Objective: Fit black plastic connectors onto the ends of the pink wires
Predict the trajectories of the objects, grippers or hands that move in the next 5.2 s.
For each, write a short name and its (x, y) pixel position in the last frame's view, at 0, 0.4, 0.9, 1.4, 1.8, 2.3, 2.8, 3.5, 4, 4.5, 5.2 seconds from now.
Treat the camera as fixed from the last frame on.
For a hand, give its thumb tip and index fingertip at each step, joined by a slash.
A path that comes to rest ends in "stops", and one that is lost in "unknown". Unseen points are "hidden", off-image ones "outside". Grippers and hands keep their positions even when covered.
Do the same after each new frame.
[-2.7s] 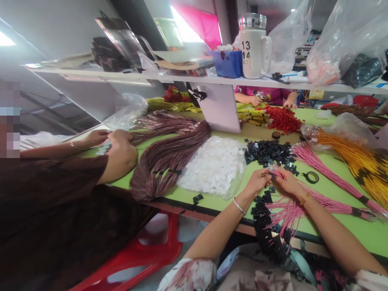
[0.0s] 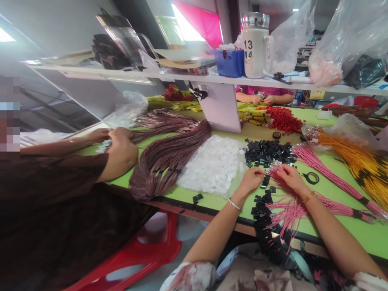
black plastic connector: hidden hidden (264, 172) (266, 173) (269, 174) (270, 174) (270, 174) (270, 175) (271, 176) (271, 176) hidden
left hand: (177, 176)/(179, 175) (167, 169)/(170, 169) (174, 176)/(179, 170) (178, 175)/(178, 173) (184, 176)/(182, 170) (184, 175)/(180, 171) (184, 179)/(183, 169) (185, 176)/(186, 170) (186, 178)/(185, 175) (186, 178)/(185, 175) (171, 168)/(173, 167)

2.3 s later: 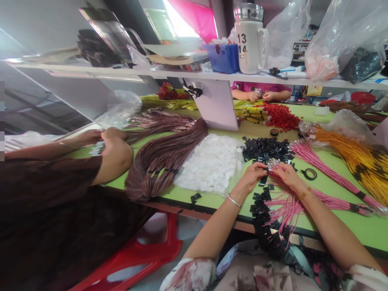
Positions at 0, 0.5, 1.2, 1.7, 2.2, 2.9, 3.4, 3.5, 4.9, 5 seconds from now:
black plastic connector: hidden hidden hidden hidden hidden hidden (254, 166) (262, 166) (265, 170) (265, 171)
left hand: (182, 173)/(179, 169) (183, 177)/(181, 167) (184, 174)/(184, 167) (185, 175)/(184, 173) (184, 175)/(183, 173) (169, 166)/(171, 165) (172, 170)/(174, 167) (178, 170)/(178, 167) (184, 177)/(184, 169) (185, 176)/(185, 171)

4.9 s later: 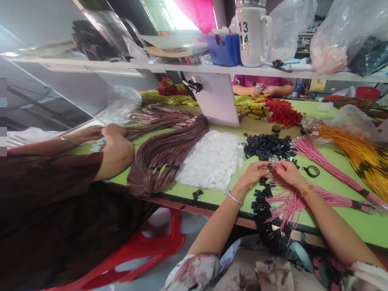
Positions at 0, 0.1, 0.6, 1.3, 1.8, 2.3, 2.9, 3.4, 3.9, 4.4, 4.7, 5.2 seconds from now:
black plastic connector: (270, 167) (270, 168) (267, 173) (264, 175) (265, 174) hidden hidden hidden hidden hidden hidden hidden
left hand: (186, 173)/(186, 166) (187, 173)/(187, 168) (182, 177)/(184, 174) (178, 187)/(183, 169) (182, 183)/(184, 177) (172, 165)/(172, 166) (182, 167)/(182, 163) (185, 172)/(186, 165) (184, 170)/(184, 168) (184, 170)/(185, 168) (185, 175)/(188, 172) (175, 161)/(177, 159)
right hand: (189, 170)/(189, 172) (189, 170)/(189, 173) (192, 163)/(196, 168) (186, 175)/(186, 174) (184, 180)/(191, 182) (190, 167)/(195, 171) (187, 169)/(193, 172) (188, 169)/(195, 172) (189, 172)/(191, 174) (190, 171)/(193, 175) (189, 172)/(193, 175) (189, 166)/(194, 169)

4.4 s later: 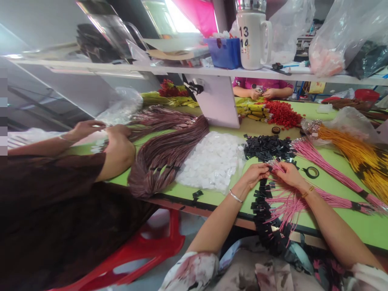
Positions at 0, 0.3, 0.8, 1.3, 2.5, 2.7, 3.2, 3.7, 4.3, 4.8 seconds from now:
left hand: (184, 171)/(185, 169) (184, 176)/(188, 173) (174, 162)/(176, 160) (172, 162)/(176, 160) (184, 166)/(182, 162) (186, 167)/(183, 163) (184, 168)/(184, 164) stops
right hand: (190, 172)/(193, 176) (189, 173)/(193, 176) (189, 167)/(193, 170) (188, 167)/(194, 171) (192, 164)/(198, 170) (192, 164)/(199, 170) (191, 166)/(199, 170) (191, 165)/(198, 170) (190, 165)/(194, 171) (188, 168)/(191, 172)

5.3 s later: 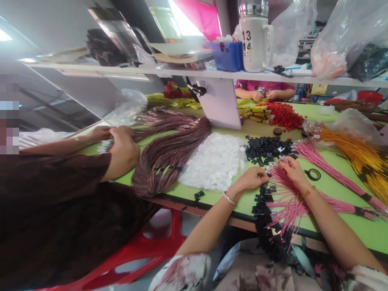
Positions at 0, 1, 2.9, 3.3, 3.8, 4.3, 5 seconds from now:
black plastic connector: hidden (273, 163) (275, 194) hidden hidden hidden hidden
black plastic connector: hidden hidden hidden hidden (270, 163) (273, 167) (272, 181)
left hand: (180, 181)/(181, 182) (185, 168)/(186, 162) (188, 194)/(194, 195) (175, 170)/(179, 169) (183, 166)/(183, 162) (186, 168)/(186, 165) (185, 184)/(188, 183)
right hand: (193, 163)/(198, 167) (191, 166)/(193, 170) (210, 154)/(207, 155) (193, 164)/(197, 166) (191, 167)/(193, 171) (192, 166)/(194, 173) (196, 161)/(197, 167)

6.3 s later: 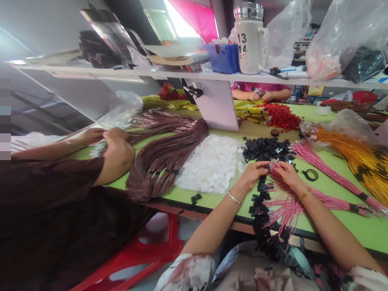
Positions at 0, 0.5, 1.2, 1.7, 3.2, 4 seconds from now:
black plastic connector: (267, 167) (268, 170) (267, 170) (266, 186) hidden hidden
left hand: (183, 173)/(185, 165) (181, 171)/(182, 168) (183, 174)/(182, 173) (179, 185)/(182, 185) (183, 174)/(184, 167) (183, 176)/(186, 172)

